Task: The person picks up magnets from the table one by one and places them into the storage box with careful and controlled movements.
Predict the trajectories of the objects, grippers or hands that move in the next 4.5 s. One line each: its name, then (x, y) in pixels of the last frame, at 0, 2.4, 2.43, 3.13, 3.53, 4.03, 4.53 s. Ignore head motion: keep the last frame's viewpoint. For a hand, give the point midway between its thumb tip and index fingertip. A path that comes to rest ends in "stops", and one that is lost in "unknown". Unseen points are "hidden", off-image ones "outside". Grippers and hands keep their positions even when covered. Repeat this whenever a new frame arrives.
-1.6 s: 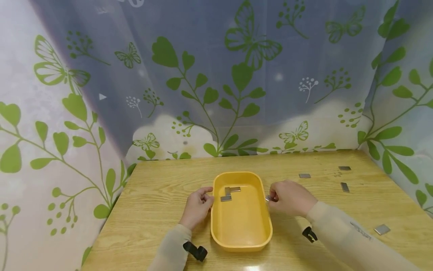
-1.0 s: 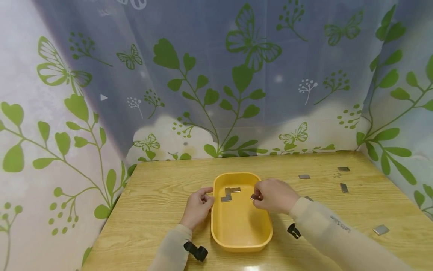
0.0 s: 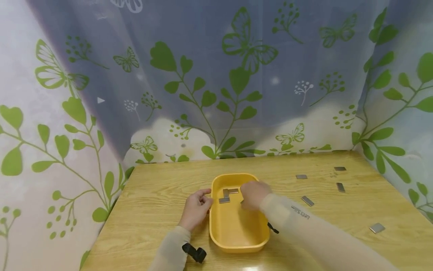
small gray rectangular magnet: (242, 202) hidden hidden (253, 202) stops

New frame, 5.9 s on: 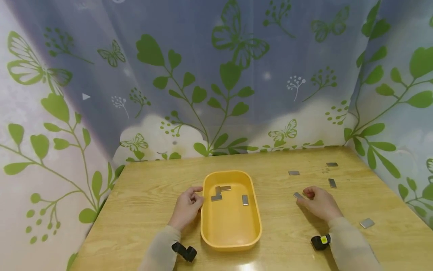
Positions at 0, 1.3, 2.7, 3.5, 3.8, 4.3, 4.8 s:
small gray rectangular magnet: (298, 196) (298, 195) (273, 213) stops
right hand: (296, 193) (294, 193) (271, 209) (274, 212) stops

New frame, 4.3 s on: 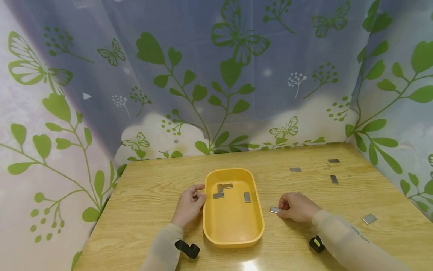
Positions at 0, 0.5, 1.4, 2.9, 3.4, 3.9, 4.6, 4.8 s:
small gray rectangular magnet: (275, 210) (275, 210) (276, 209) (284, 207) (284, 207) (283, 203) (278, 195) (273, 192)
right hand: (276, 208) (276, 209) (277, 209) (277, 205) (278, 206) (276, 202) (273, 195) (268, 193)

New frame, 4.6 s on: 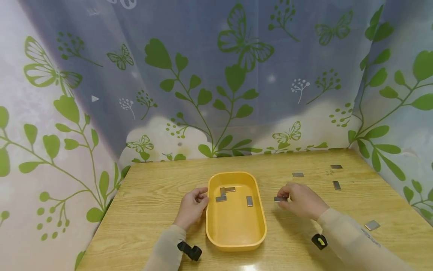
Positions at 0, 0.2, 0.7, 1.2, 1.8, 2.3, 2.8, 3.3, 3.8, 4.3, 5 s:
small gray rectangular magnet: (280, 199) (276, 195) (256, 192) (238, 193) (221, 198) (218, 207) (218, 213) stops
right hand: (275, 199) (271, 196) (252, 192) (236, 193) (222, 198) (219, 205) (219, 209) (218, 210) (218, 209) (221, 203) (250, 184)

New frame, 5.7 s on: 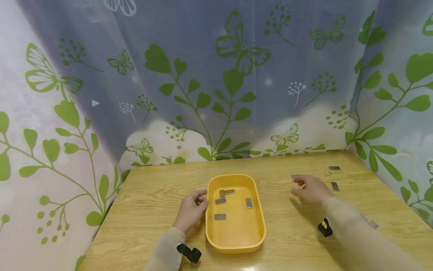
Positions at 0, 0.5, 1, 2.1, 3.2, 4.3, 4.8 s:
small gray rectangular magnet: (295, 176) (295, 176) (296, 176) (295, 178) (287, 194) (286, 200) (285, 200)
right hand: (288, 182) (294, 177) (291, 177) (289, 181) (281, 199) stops

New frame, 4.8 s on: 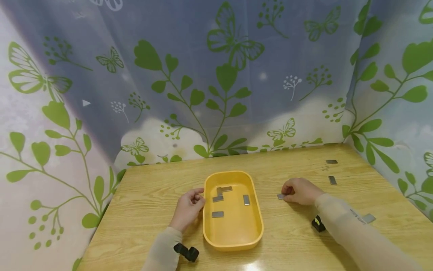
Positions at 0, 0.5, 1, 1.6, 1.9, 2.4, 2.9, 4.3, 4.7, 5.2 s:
small gray rectangular magnet: (281, 196) (277, 198) (277, 198) (276, 198) (278, 198) (280, 198) (281, 199) (269, 187) (261, 187) (251, 190)
right hand: (279, 194) (276, 197) (275, 197) (276, 197) (277, 196) (276, 196) (276, 198) (265, 188) (256, 187) (247, 189)

